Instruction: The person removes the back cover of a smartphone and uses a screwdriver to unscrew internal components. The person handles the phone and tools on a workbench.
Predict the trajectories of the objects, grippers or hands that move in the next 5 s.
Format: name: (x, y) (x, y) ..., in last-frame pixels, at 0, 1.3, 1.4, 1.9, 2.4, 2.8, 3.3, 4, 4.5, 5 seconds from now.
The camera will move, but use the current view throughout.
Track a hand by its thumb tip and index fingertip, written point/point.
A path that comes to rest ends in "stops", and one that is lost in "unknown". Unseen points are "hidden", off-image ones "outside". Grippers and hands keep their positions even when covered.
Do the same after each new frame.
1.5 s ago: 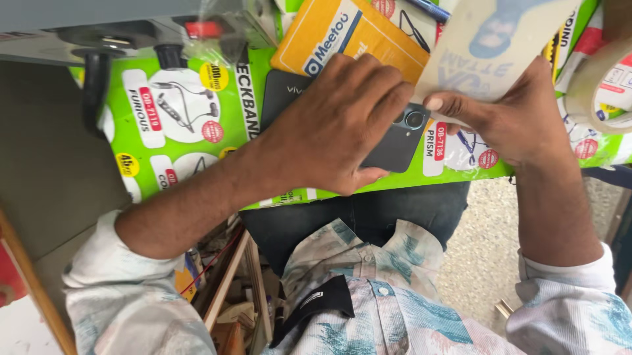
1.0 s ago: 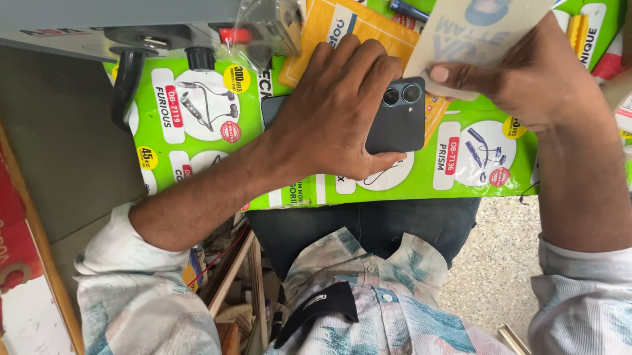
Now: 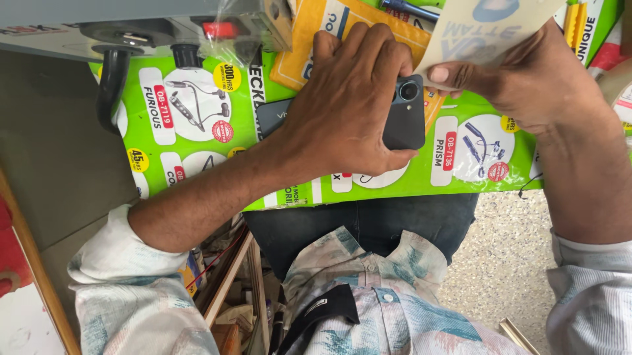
dark grey Vivo smartphone: (343, 120) (341, 120) (341, 119) (342, 117) (339, 123) (342, 132) (341, 130) (339, 137) (340, 134) (337, 127)
yellow AG Matte plastic sheet: (482, 35) (474, 36) (477, 35) (478, 34) (468, 31) (468, 30) (468, 23) (463, 32) (463, 37) (478, 28)
left hand: (407, 150)/(403, 68) (406, 150)/(404, 67) (406, 147)/(404, 66) (409, 142)/(399, 60) (408, 141)/(395, 68) (412, 146)/(393, 74) (412, 147)/(390, 72) (412, 151)/(391, 79) (412, 149)/(393, 78) (416, 141)/(392, 65)
right hand: (435, 76)/(442, 26) (434, 74)/(442, 37) (430, 75)/(437, 41) (432, 73)/(439, 53) (414, 89)/(429, 44) (407, 93)/(422, 45) (419, 73)/(427, 44) (428, 76)/(428, 44) (429, 85)/(432, 56) (435, 65)/(438, 54)

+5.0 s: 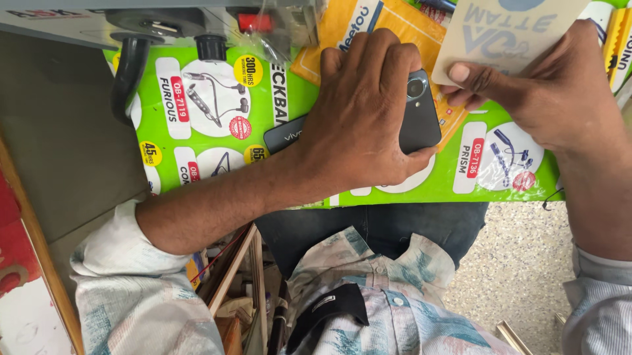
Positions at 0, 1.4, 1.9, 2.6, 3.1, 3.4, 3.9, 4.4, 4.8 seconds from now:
yellow AG Matte plastic sheet: (504, 34) (493, 45) (499, 36) (498, 39) (496, 48) (495, 51) (492, 44) (491, 38) (488, 43)
left hand: (432, 145)/(416, 67) (427, 134)/(412, 58) (428, 135)/(415, 57) (432, 133)/(415, 57) (431, 132)/(413, 58) (428, 136)/(412, 57) (430, 135)/(412, 55) (433, 138)/(418, 59) (442, 136)/(418, 56)
right hand: (456, 69)/(460, 57) (449, 91)/(454, 75) (445, 64)/(454, 54) (452, 78)/(458, 42) (456, 99)/(459, 73) (449, 97)/(455, 59) (446, 83)/(456, 68) (435, 64)/(444, 57) (449, 73)/(455, 47)

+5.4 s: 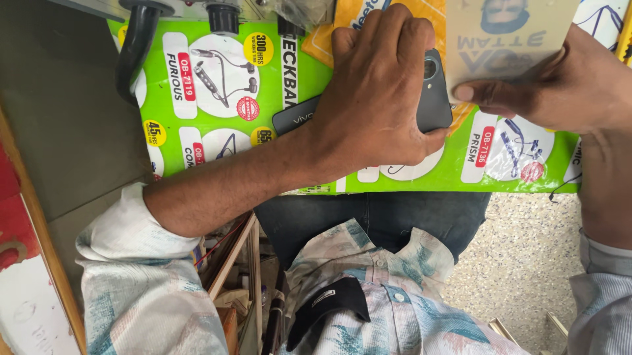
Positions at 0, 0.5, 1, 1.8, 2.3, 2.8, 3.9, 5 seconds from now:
dark grey Vivo smartphone: (363, 108) (362, 105) (361, 105) (372, 85) (369, 73) (367, 74) (370, 67) (378, 59)
yellow AG Matte plastic sheet: (508, 41) (514, 42) (522, 32) (560, 17) stops
yellow spray can: hidden hidden hidden hidden hidden hidden (547, 197) (543, 162)
left hand: (444, 125)/(430, 46) (442, 121)/(426, 39) (439, 121)/(422, 34) (450, 97)/(426, 18) (444, 89)/(424, 11) (442, 89)/(422, 15) (445, 83)/(427, 1) (460, 78)/outside
right hand: (465, 97)/(460, 74) (465, 95)/(468, 67) (452, 75)/(464, 60) outside/(608, 22) outside outside (600, 162)/outside (492, 92)/(551, 1)

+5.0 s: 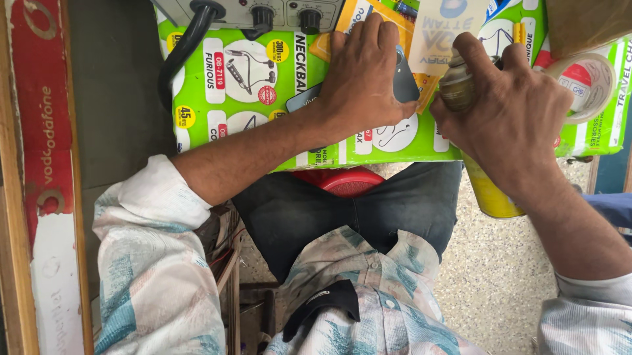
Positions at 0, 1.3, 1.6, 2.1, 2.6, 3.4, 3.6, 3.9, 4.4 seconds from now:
dark grey Vivo smartphone: (354, 90) (349, 92) (347, 94) (346, 97) (347, 99) (346, 110) (346, 114) stops
yellow AG Matte plastic sheet: (446, 26) (446, 26) (446, 26) (446, 26) (446, 26) (473, 28) (473, 20) (477, 13) (466, 17)
yellow spray can: (480, 143) (562, 60) (553, 64) (547, 68) (546, 67) (538, 69) stops
left hand: (414, 102)/(393, 38) (408, 102)/(388, 45) (404, 105)/(386, 46) (404, 106)/(386, 48) (405, 108)/(387, 50) (407, 126)/(392, 63) stops
right hand: (438, 105)/(462, 42) (538, 44)/(580, 5) (539, 47)/(571, 18) (543, 37)/(559, 23) (568, 53)/(578, 43) (423, 97)/(429, 71) (422, 97)/(430, 73) (419, 93)/(426, 74) (411, 87)/(418, 75)

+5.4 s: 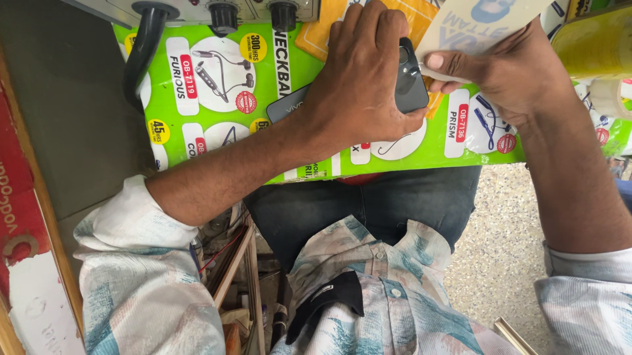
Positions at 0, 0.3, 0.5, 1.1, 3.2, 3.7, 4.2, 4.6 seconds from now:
dark grey Vivo smartphone: (350, 97) (349, 97) (348, 96) (347, 97) (344, 83) stops
yellow AG Matte plastic sheet: (476, 24) (473, 23) (472, 27) (468, 28) (476, 36) (461, 49) (518, 69) (522, 69)
left hand: (420, 106)/(402, 33) (418, 105)/(401, 34) (418, 105)/(401, 35) (418, 106)/(401, 36) (415, 97)/(403, 12) unknown
right hand: (430, 65)/(440, 32) (431, 68)/(437, 33) (428, 71)/(433, 44) (425, 70)/(432, 45) (434, 47)/(446, 29) (428, 85)/(440, 52) (438, 95)/(453, 70) (430, 103)/(448, 77)

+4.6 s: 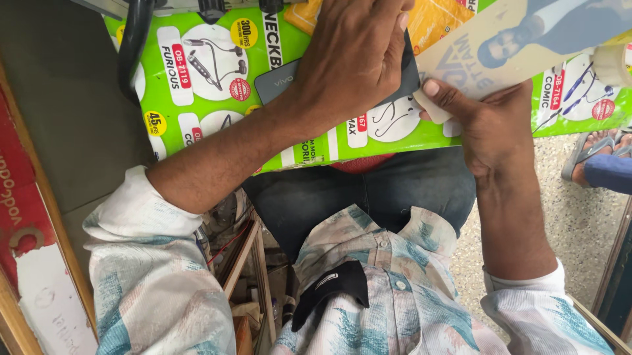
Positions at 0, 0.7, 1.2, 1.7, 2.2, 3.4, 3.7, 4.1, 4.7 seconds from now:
dark grey Vivo smartphone: (340, 73) (329, 76) (374, 22) (398, 7) (434, 28) (427, 74) (419, 99) (412, 112) (416, 128)
yellow AG Matte plastic sheet: (518, 41) (515, 54) outside outside (561, 117) (547, 179) (510, 207) (490, 215) (521, 215)
left hand: (392, 21)/(405, 2) (384, 19)/(380, 6) (405, 22)/outside (414, 31)/outside (429, 67)/outside (385, 80)/(466, 60) (381, 112)/(447, 81) (384, 124)/(445, 86) (388, 151)/(434, 114)
right hand: (428, 85)/(446, 58) (419, 91)/(423, 78) outside (429, 8)/outside (452, 44)/(483, 39) (453, 77)/(471, 53) (446, 87)/(461, 84) (447, 96)/(449, 98) (453, 108)/(463, 96)

